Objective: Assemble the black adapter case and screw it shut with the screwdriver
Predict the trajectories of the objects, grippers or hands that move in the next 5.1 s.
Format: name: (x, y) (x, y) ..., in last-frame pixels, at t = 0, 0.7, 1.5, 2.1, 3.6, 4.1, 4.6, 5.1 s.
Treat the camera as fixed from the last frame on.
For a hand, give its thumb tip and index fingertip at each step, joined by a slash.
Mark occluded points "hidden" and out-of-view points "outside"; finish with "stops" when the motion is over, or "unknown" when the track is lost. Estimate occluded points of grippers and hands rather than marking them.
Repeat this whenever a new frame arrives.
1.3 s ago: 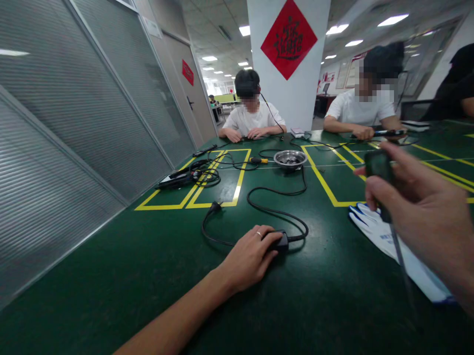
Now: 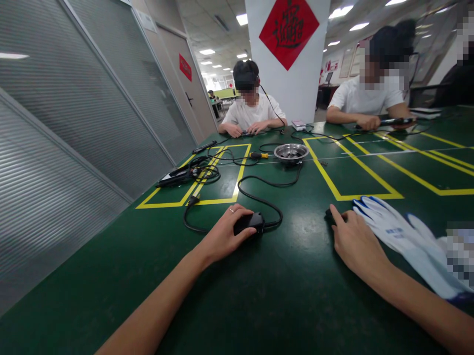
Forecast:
green-handled screwdriver: (330, 217) (362, 239) stops
black adapter top cover: (250, 221) (292, 247) (327, 220) (304, 219) (315, 217) (315, 217) (315, 217) (319, 219)
black adapter bottom shell: (253, 231) (247, 233) (249, 232) (247, 231) (280, 260) (284, 265) (285, 266) (288, 264)
circuit board with black power cord: (250, 227) (247, 227) (246, 222) (238, 214) (281, 251) (283, 256) (284, 257) (287, 258)
left hand: (255, 229)/(256, 215) (293, 266)/(284, 231) (251, 225)/(248, 217) (246, 216)/(242, 209) (278, 272)/(281, 235) (276, 272)/(284, 251) (285, 278)/(295, 244) (279, 270)/(299, 250)
right hand: (333, 224)/(332, 206) (309, 249)/(298, 232) (331, 208)/(315, 211) (301, 221)/(299, 202) (309, 254)/(297, 244) (306, 258)/(295, 255) (307, 258)/(295, 258) (323, 227)/(320, 209)

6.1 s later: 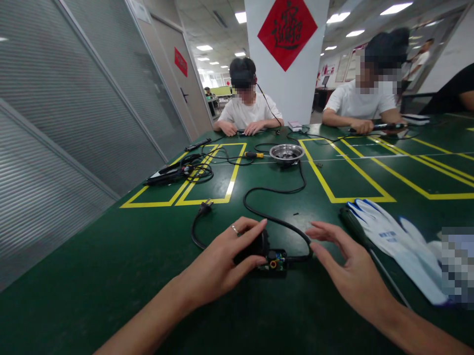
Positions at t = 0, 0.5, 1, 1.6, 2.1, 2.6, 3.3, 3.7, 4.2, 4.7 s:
green-handled screwdriver: (366, 245) (366, 245) (349, 221) (374, 225) (371, 213) (365, 219) (357, 230) (351, 233) (393, 226) hidden
black adapter top cover: (253, 245) (274, 258) (276, 258) (270, 248) (270, 248) (270, 247) (268, 248) (268, 249) (261, 248) (267, 246)
black adapter bottom shell: (270, 272) (277, 268) (279, 270) (272, 260) (272, 259) (273, 258) (272, 257) (273, 258) (262, 260) (269, 257)
circuit board with black power cord: (271, 261) (274, 262) (276, 263) (270, 254) (270, 253) (270, 252) (268, 253) (268, 254) (261, 253) (267, 251)
small black screw: (296, 213) (296, 213) (296, 213) (296, 213) (296, 213) (289, 224) (278, 239) hidden hidden hidden
left hand: (264, 261)/(275, 224) (287, 279)/(291, 248) (282, 279)/(285, 239) (273, 265)/(278, 234) (269, 262)/(277, 250) (270, 262)/(279, 249) (270, 263)/(278, 248) (271, 262)/(280, 243) (255, 260)/(259, 240) (259, 261)/(261, 243)
right hand: (314, 246)/(313, 225) (323, 242)/(317, 226) (337, 220)/(336, 207) (368, 195)/(361, 204) (382, 203)/(386, 203) unknown

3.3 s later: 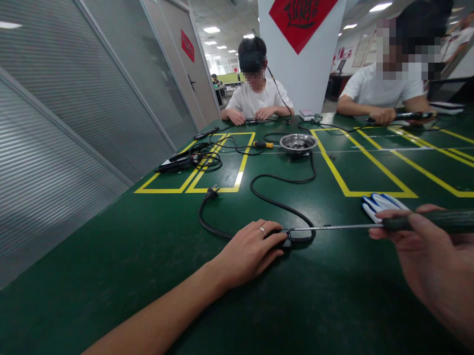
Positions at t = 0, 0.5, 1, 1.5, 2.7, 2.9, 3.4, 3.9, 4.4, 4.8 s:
green-handled screwdriver: (389, 224) (382, 227) (435, 221) hidden (353, 236) (360, 231) (371, 226) (380, 223) (389, 221) (399, 233)
black adapter bottom shell: (284, 248) (285, 248) (274, 249) (280, 247) (274, 248) (275, 248) (276, 248) (279, 247) (281, 246) (289, 247)
small black screw: (327, 225) (327, 225) (327, 225) hidden (269, 235) (272, 229) hidden hidden hidden hidden
left hand: (282, 252)/(290, 239) (283, 252)/(292, 233) (267, 249)/(270, 229) (271, 251)/(272, 233) (265, 243)/(268, 242) (265, 247)/(270, 240) (264, 242)/(271, 241) (268, 247)/(270, 243) (272, 244)/(274, 227) (281, 252)/(296, 239)
right hand: (406, 213)/(413, 209) (397, 218)/(402, 213) (462, 203)/outside unknown

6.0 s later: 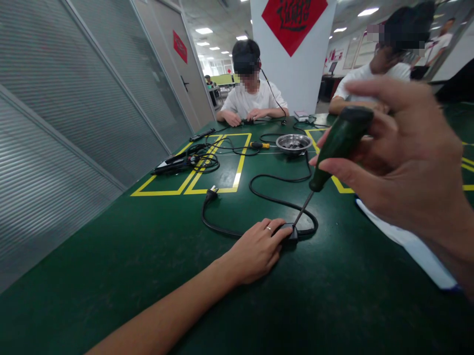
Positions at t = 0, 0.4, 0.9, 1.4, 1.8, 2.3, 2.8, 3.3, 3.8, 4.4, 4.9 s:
green-handled screwdriver: (324, 172) (330, 171) (337, 168) (355, 169) (348, 167) (337, 158) (334, 163) (333, 160) (358, 140) (288, 174) hidden
black adapter top cover: (287, 233) (287, 231) (288, 230) (288, 231) (288, 231) (288, 231) (288, 231) (287, 229) (278, 230) stops
circuit board with black power cord: (287, 237) (287, 235) (288, 235) (288, 236) (288, 236) (288, 235) (288, 235) (287, 234) (278, 235) stops
left hand: (280, 249)/(295, 231) (280, 249)/(295, 230) (280, 247)/(295, 230) (282, 247)/(296, 231) (281, 247)/(296, 231) (281, 246)/(295, 230) (281, 247)/(295, 230) (281, 246)/(295, 229) (277, 246)/(279, 224) (276, 252)/(276, 226) (276, 251)/(276, 226)
right hand: (328, 170)/(347, 92) (334, 170)/(345, 102) (345, 162)/(340, 107) (332, 174)/(347, 109) (335, 168)/(340, 109) (340, 167)/(349, 94) (331, 174)/(353, 98) (327, 168)/(354, 92) unknown

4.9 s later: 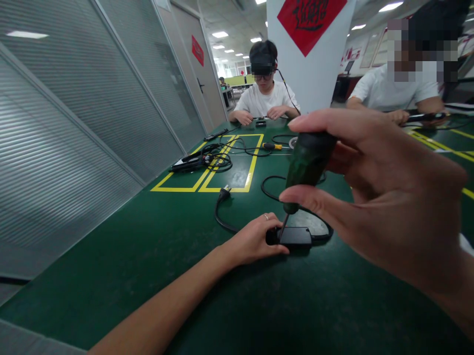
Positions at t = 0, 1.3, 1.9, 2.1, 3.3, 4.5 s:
green-handled screwdriver: (298, 187) (349, 215) (396, 237) stops
black adapter top cover: (292, 236) (266, 218) (266, 216) (263, 217) (275, 210) (323, 205)
black adapter bottom shell: (294, 247) (270, 226) (267, 225) (265, 226) (276, 224) (263, 222)
circuit board with black power cord: (292, 241) (266, 222) (266, 220) (263, 221) (266, 220) (255, 202)
left hand: (291, 255)/(290, 229) (271, 226)/(270, 213) (267, 227)/(268, 210) (265, 231)/(267, 211) (281, 227)/(279, 211) (263, 205)/(260, 196)
right hand: (305, 188)/(291, 122) (343, 219)/(342, 200) (273, 223)/(271, 209) (272, 223)/(271, 209) (287, 214)/(284, 197) (318, 211)/(320, 196)

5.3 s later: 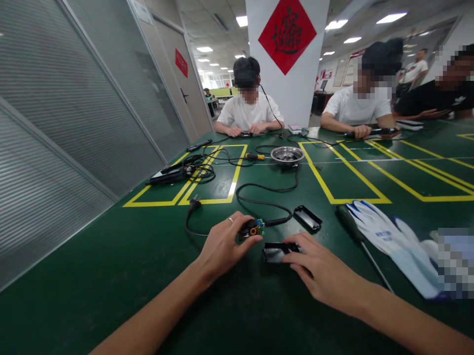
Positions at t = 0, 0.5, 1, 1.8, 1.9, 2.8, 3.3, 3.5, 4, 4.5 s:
black adapter top cover: (307, 219) (307, 219) (307, 219) (307, 219) (307, 219) (307, 219) (309, 219) (310, 214) (259, 241) (281, 253)
black adapter bottom shell: (280, 253) (283, 263) (278, 264) (283, 263) (283, 264) (282, 264) (277, 263) (277, 264) (277, 266) (285, 263)
circuit board with black power cord: (252, 229) (283, 256) (277, 256) (281, 257) (281, 258) (282, 258) (277, 256) (277, 256) (278, 257) (281, 258)
left hand: (259, 237)/(254, 222) (288, 277)/(287, 246) (276, 270)/(281, 247) (276, 267)/(291, 248) (276, 267)/(291, 248) (276, 267)/(291, 248) (273, 252)/(283, 239) (270, 245)/(279, 235) (270, 254)/(273, 217) (288, 270)/(290, 242)
right hand: (295, 265)/(280, 262) (309, 258)/(288, 248) (301, 257)/(291, 253) (326, 229)/(323, 214) (356, 229)/(363, 210) (315, 225)/(321, 204) (315, 228)/(315, 209) (318, 226)/(318, 206) (313, 239)/(310, 218) (330, 224)/(324, 211)

